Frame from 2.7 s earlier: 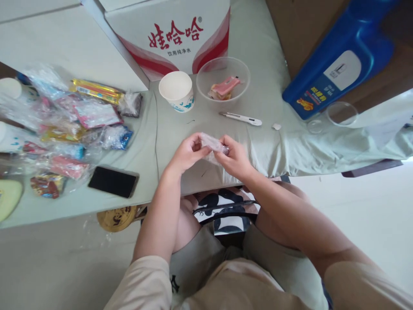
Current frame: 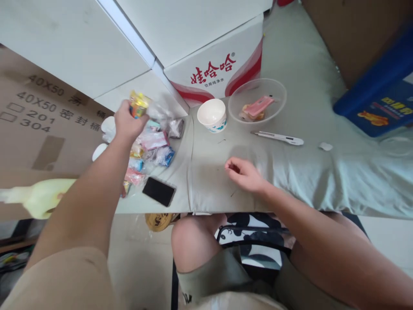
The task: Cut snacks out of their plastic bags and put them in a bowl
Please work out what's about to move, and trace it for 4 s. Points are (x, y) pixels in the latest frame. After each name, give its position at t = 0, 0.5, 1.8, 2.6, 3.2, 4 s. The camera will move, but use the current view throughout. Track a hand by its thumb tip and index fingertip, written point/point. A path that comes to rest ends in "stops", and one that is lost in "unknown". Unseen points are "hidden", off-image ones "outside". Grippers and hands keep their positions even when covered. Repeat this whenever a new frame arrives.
bunch of yellow snack bars: (138, 104) (217, 153) (243, 154) (236, 148) (237, 149) (239, 155)
clear plastic wrap of the yellow bars: (148, 107) (206, 148) (246, 143) (238, 150) (240, 149) (240, 155)
left hand: (155, 114)/(137, 109) (218, 148)/(230, 145) unknown
right hand: (227, 172)/(227, 173) (225, 176)/(223, 161) (239, 151)/(244, 133) (237, 159)/(230, 157) (241, 153)/(233, 155) (246, 144)/(239, 142)

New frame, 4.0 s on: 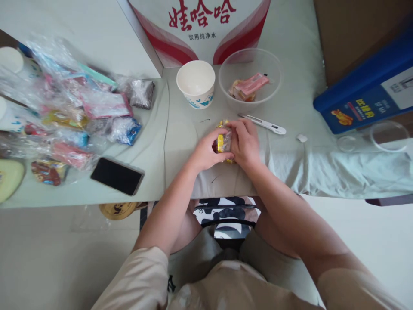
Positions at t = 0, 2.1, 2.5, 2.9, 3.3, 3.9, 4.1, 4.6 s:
bunch of yellow snack bars: (224, 140) (204, 127) (215, 144) stops
clear plastic wrap of the yellow bars: (225, 140) (213, 124) (213, 134) (212, 136) (213, 135) (214, 136) (214, 135) (212, 132)
left hand: (234, 155)/(228, 133) (214, 129)/(193, 107) (199, 123)/(193, 121) (197, 122)/(192, 124) (193, 122)/(189, 125) (191, 131)/(190, 131) (190, 131)/(191, 132) (196, 132)/(194, 133)
right hand: (234, 128)/(227, 125) (237, 141)/(235, 131) (235, 145)/(226, 136) (242, 146)/(233, 133) (247, 140)/(237, 136) (242, 141)/(236, 140) (240, 140)/(235, 140) (238, 142)/(233, 143)

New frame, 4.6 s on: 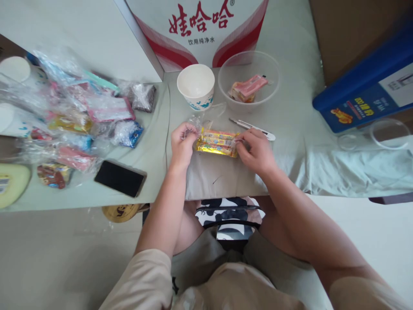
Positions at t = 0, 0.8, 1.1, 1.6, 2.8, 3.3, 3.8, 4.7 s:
clear plastic wrap of the yellow bars: (212, 133) (212, 138) (210, 136) (201, 135) (210, 141) (211, 149) (209, 149) (206, 146)
left hand: (196, 134)/(195, 135) (187, 129)/(185, 132) (175, 122)/(172, 128) (184, 123)/(182, 130) (179, 118)/(177, 131) (198, 139)/(193, 137) (203, 144)/(199, 143) (199, 137)/(194, 141)
right hand: (238, 143)/(233, 144) (242, 142)/(236, 144) (261, 136)/(255, 118) (232, 149)/(226, 137) (225, 160)/(218, 159) (219, 156)/(211, 143) (217, 158)/(207, 142) (219, 156)/(211, 136)

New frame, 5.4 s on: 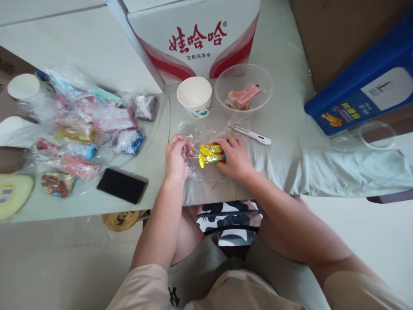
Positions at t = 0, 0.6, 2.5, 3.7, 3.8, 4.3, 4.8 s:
bunch of yellow snack bars: (212, 154) (210, 157) (248, 91) stops
clear plastic wrap of the yellow bars: (199, 151) (189, 152) (203, 164) (217, 150) (216, 148) (227, 161) (216, 187)
left hand: (188, 138)/(184, 145) (174, 136)/(170, 147) (177, 131)/(186, 150) (185, 136)/(183, 134) (189, 141)/(187, 134) (187, 144)/(182, 152) (211, 152)/(204, 158)

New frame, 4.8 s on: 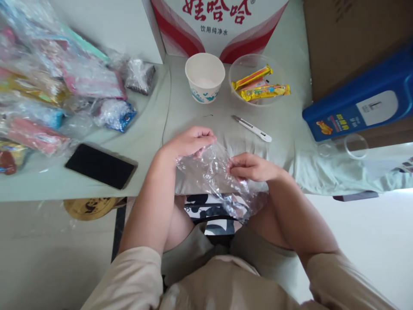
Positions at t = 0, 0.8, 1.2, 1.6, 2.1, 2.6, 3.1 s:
clear plastic wrap of the yellow bars: (219, 177) (235, 133) (232, 154) (228, 138) (238, 133) (241, 138) (244, 134)
left hand: (219, 140)/(210, 145) (227, 138)/(229, 130) (214, 120)/(214, 133) (225, 133)/(214, 116) (230, 133)/(225, 132) (221, 124)/(215, 127) (235, 131)/(224, 126)
right hand: (229, 177)/(228, 176) (244, 135)/(243, 124) (255, 140)/(257, 147) (240, 138)/(250, 119) (248, 133)/(257, 118) (262, 128)/(253, 136) (252, 146)/(255, 132)

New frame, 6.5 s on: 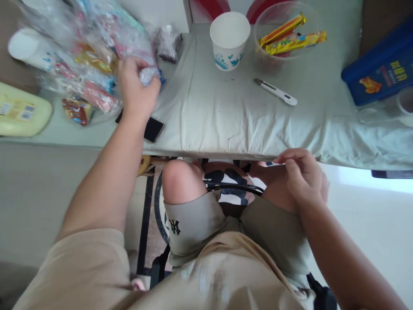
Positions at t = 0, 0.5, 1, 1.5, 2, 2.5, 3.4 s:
blue snack in clear plastic: (150, 77) (146, 70) (157, 85) (154, 85) (119, 89) (243, 99) (245, 102)
left hand: (157, 81)/(148, 66) (158, 79)/(146, 66) (167, 86)/(154, 70) (171, 99)/(155, 77) (118, 84)/(147, 83) (239, 81)/(250, 88) (247, 104)/(251, 87)
right hand: (286, 158)/(281, 159) (265, 159)/(262, 160) (267, 163)/(263, 163) (264, 165)/(260, 168) (261, 163)/(258, 165) (251, 100)/(252, 98) (254, 96)/(262, 96)

